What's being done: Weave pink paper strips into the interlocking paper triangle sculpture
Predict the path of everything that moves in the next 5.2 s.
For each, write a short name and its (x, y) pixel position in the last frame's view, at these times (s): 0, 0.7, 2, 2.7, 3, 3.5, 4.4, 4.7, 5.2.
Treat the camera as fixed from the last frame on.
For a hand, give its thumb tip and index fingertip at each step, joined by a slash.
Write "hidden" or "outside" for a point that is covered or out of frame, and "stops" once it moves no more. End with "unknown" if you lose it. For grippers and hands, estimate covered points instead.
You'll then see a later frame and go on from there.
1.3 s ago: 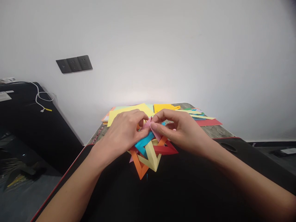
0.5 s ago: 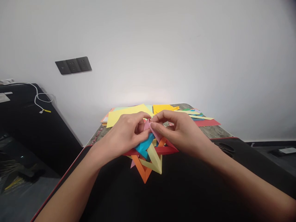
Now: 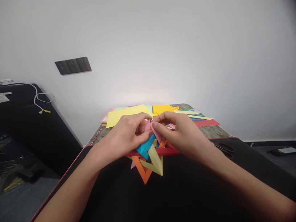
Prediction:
right hand: (153, 125)/(152, 128) (153, 127)/(153, 128) (147, 131)/(155, 129) (148, 135)/(157, 130) (147, 135)/(156, 131) (148, 135)/(158, 129) (148, 134)/(162, 126) (150, 134)/(164, 128) (151, 133)/(165, 127)

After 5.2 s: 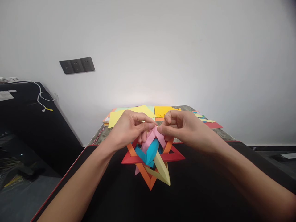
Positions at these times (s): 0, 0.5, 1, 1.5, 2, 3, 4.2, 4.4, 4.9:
multicolored interlocking paper triangle sculpture: (153, 154) (152, 154) (152, 154) (153, 155) (151, 155) (145, 152) (148, 147) stops
left hand: (155, 125)/(158, 129) (154, 125)/(157, 130) (154, 126)/(157, 130) (162, 130)/(154, 119) (156, 131)/(159, 130) (143, 130)/(151, 132) (148, 128)/(152, 123) stops
right hand: (156, 133)/(171, 128) (156, 130)/(173, 127) (156, 131)/(173, 128) (156, 130)/(153, 125) (155, 135)/(156, 133) (151, 134)/(154, 135) (150, 127)/(150, 128) (152, 128)/(150, 128) (153, 128)/(150, 128)

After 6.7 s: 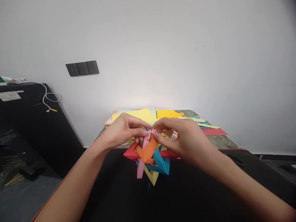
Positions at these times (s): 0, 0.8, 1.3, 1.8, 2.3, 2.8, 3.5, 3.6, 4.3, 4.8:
left hand: (151, 134)/(159, 130) (152, 134)/(158, 130) (153, 134)/(157, 130) (154, 134)/(157, 129) (154, 135)/(156, 130) (158, 137)/(157, 134) (160, 136)/(160, 135) stops
right hand: (156, 133)/(153, 133) (156, 132)/(154, 132) (155, 132)/(154, 132) (154, 132)/(155, 133) (154, 132)/(154, 132) (156, 134)/(155, 134) (157, 134)/(156, 136) (156, 134)/(156, 135) (156, 133)/(156, 134) (157, 133)/(160, 138)

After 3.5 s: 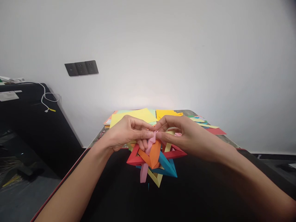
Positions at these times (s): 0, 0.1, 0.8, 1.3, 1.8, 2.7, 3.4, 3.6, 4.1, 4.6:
right hand: (157, 134)/(156, 136) (157, 134)/(156, 136) (156, 133)/(156, 134) (157, 133)/(160, 138) (158, 134)/(162, 139) (159, 134)/(162, 139) (158, 133)/(162, 140) (158, 133)/(161, 139) (158, 133)/(161, 141) (159, 134)/(158, 139)

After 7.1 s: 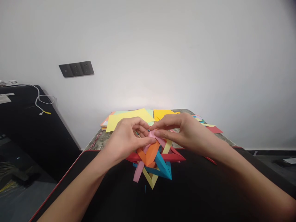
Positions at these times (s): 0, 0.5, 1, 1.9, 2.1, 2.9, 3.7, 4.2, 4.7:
multicolored interlocking paper triangle sculpture: (152, 157) (154, 157) (156, 157) (158, 162) (162, 168) (174, 196) (182, 198) (182, 198) (179, 196)
left hand: (159, 142)/(151, 134) (156, 137)/(154, 142) (149, 134)/(149, 147) (124, 129)/(122, 124) (128, 151)/(126, 141) (151, 199)/(135, 162) (157, 207)/(140, 167) (155, 205)/(140, 166) (152, 201)/(139, 166)
right hand: (155, 133)/(149, 134) (154, 133)/(151, 137) (153, 132)/(150, 134) (169, 143)/(162, 147) (180, 155)/(173, 159) (211, 201)/(193, 197) (219, 196)/(205, 196) (219, 202)/(207, 202) (216, 200)/(205, 202)

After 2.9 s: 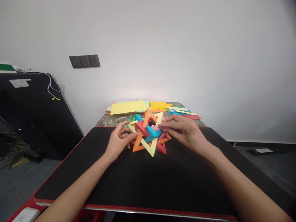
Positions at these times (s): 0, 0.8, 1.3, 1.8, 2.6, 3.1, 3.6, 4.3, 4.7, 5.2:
multicolored interlocking paper triangle sculpture: (150, 132) (154, 132) (153, 132) (152, 132) (149, 131) (150, 131) (149, 131) (148, 130) (146, 123) (146, 125)
left hand: (138, 133)/(131, 122) (140, 134)/(134, 123) (140, 134)/(134, 123) (139, 133)/(133, 123) (139, 135)/(131, 121) (139, 135)/(131, 121) (136, 134)/(131, 121) (135, 134)/(130, 121) (139, 137)/(130, 120) (134, 146)/(139, 125)
right hand: (165, 130)/(158, 129) (170, 129)/(164, 130) (169, 131)/(164, 130) (168, 131)/(162, 130) (167, 128)/(165, 125) (169, 127)/(167, 125) (169, 127)/(166, 126) (168, 127)/(166, 125) (168, 126)/(167, 121) (167, 128)/(166, 124)

